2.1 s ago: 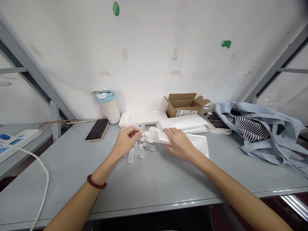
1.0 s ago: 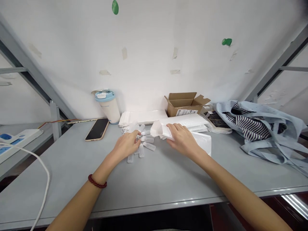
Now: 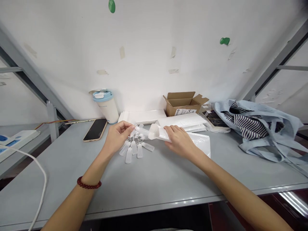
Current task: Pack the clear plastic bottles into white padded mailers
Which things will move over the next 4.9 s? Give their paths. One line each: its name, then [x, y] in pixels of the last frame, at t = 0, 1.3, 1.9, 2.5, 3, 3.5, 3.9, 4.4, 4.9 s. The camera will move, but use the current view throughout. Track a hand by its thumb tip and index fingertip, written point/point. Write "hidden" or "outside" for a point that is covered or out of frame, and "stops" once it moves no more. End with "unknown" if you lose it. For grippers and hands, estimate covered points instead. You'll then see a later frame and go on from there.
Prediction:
white padded mailer: [187, 140] [184, 144] [182, 144] [172, 145] [177, 144] [185, 141] [186, 120] [184, 117] [185, 117]
small clear plastic bottle: [141, 131] [150, 140] hidden hidden hidden hidden hidden hidden hidden
left hand: [135, 127]/[133, 130] [149, 138]/[150, 147] [149, 148]/[147, 156] [143, 136]/[137, 146] [146, 140]/[151, 136] [152, 142]/[155, 144] [164, 132]/[162, 134] [165, 117]/[162, 122] [145, 122]/[143, 121]
right hand: [170, 140]/[165, 132] [164, 146]/[158, 139] [164, 147]/[157, 139] [159, 148]/[153, 134] [165, 144]/[156, 139] [161, 140]/[162, 143] [166, 136]/[161, 135] [173, 128]/[174, 123] [173, 128]/[171, 125]

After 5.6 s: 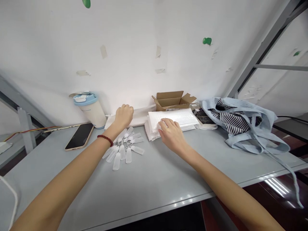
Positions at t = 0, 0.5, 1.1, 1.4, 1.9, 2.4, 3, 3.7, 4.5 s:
white padded mailer: [134, 116] [135, 122] [135, 126] [134, 141] [158, 150] [163, 139] [155, 148] [169, 141] [171, 144]
small clear plastic bottle: hidden hidden hidden hidden hidden hidden hidden [131, 153] [121, 150]
left hand: [130, 112]/[132, 113] [124, 129]/[130, 126] [105, 128]/[105, 129] [108, 137]/[107, 137] [132, 153]/[135, 153] [144, 152]/[143, 155] [144, 152]/[144, 155] [136, 154]/[127, 160] [118, 149]/[103, 150]
right hand: [161, 129]/[159, 126] [158, 127]/[161, 111] [162, 130]/[153, 127] [148, 157]/[142, 132] [167, 160]/[161, 140] [174, 137]/[166, 127] [150, 161]/[143, 135] [157, 143]/[151, 133] [156, 147]/[152, 137]

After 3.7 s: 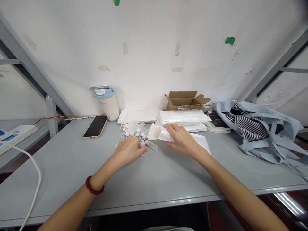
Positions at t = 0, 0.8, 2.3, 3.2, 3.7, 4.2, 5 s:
white padded mailer: [183, 139] [184, 142] [179, 144] stops
small clear plastic bottle: [143, 147] [134, 143] [150, 137] hidden hidden hidden hidden
small clear plastic bottle: hidden hidden hidden [147, 143] [148, 138] [149, 137] hidden
left hand: [147, 148]/[139, 153] [132, 142]/[119, 141] [151, 138]/[154, 135] [145, 145]/[150, 141] [148, 140]/[148, 132] [147, 138]/[148, 140] [135, 146]/[131, 149]
right hand: [168, 140]/[163, 129] [167, 144]/[163, 134] [161, 146]/[157, 134] [165, 140]/[162, 130] [162, 146]/[158, 134] [161, 146]/[157, 135] [164, 142]/[161, 132]

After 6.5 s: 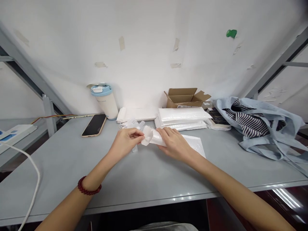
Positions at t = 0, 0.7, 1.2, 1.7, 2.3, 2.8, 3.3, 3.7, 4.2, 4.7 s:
white padded mailer: [178, 142] [180, 143] [178, 143] [170, 139] [178, 141] [184, 139] [192, 149] [191, 146] [191, 146] [194, 146]
left hand: [145, 137]/[145, 138] [145, 140]/[147, 144] [149, 138]/[149, 148] [145, 141]/[149, 143] [148, 138]/[148, 130] [152, 141]/[152, 140] [165, 150]/[161, 155] [168, 163]/[163, 168] [163, 153]/[163, 152] [158, 145]/[153, 139]
right hand: [160, 143]/[156, 132] [160, 144]/[155, 134] [159, 146]/[153, 137] [162, 144]/[156, 130] [164, 142]/[155, 137] [166, 139]/[157, 136] [160, 134]/[160, 137] [161, 135]/[161, 136] [165, 131]/[165, 133] [168, 127]/[168, 129]

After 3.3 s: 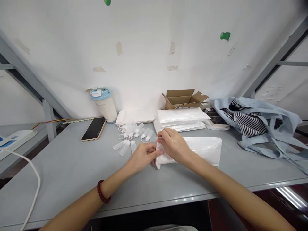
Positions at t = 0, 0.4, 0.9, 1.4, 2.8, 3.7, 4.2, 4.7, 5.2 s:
white padded mailer: [190, 150] [190, 147] [190, 147] [192, 147] [192, 146] [194, 139] stops
white padded mailer: [137, 116] [137, 116] [137, 116] [137, 116] [137, 116] [137, 116] [143, 116] [141, 115] [139, 109]
left hand: [164, 152]/[160, 157] [167, 165]/[162, 170] [162, 155]/[162, 154] [157, 147]/[152, 141] [170, 170]/[170, 160] [161, 135]/[160, 141] [139, 120]/[141, 120] [142, 118]/[143, 119] [131, 107]/[133, 109]
right hand: [159, 136]/[159, 139] [159, 137]/[160, 138] [164, 132]/[163, 135] [166, 129]/[166, 131] [159, 140]/[161, 142] [164, 130]/[164, 134] [163, 131]/[164, 136] [168, 127]/[164, 123] [175, 125]/[170, 119]

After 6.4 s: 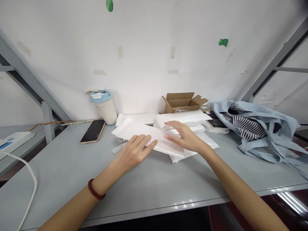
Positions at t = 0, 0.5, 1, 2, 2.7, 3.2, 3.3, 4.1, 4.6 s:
white padded mailer: [149, 137] [160, 146] [164, 146] [180, 142] [180, 142] [179, 142] stops
small clear plastic bottle: hidden hidden hidden [136, 148] [129, 146] [138, 134] [143, 137] [151, 140] hidden
left hand: [147, 144]/[156, 141] [156, 151]/[155, 144] [144, 145]/[146, 142] [139, 151]/[129, 155] [131, 146]/[135, 143] [137, 130]/[138, 132] [141, 132]/[143, 134] [150, 142]/[152, 143] [144, 140]/[147, 138]
right hand: [166, 135]/[163, 124] [165, 162]/[159, 131] [164, 158]/[154, 133] [170, 145]/[164, 138] [169, 145]/[163, 138] [166, 146]/[161, 136] stops

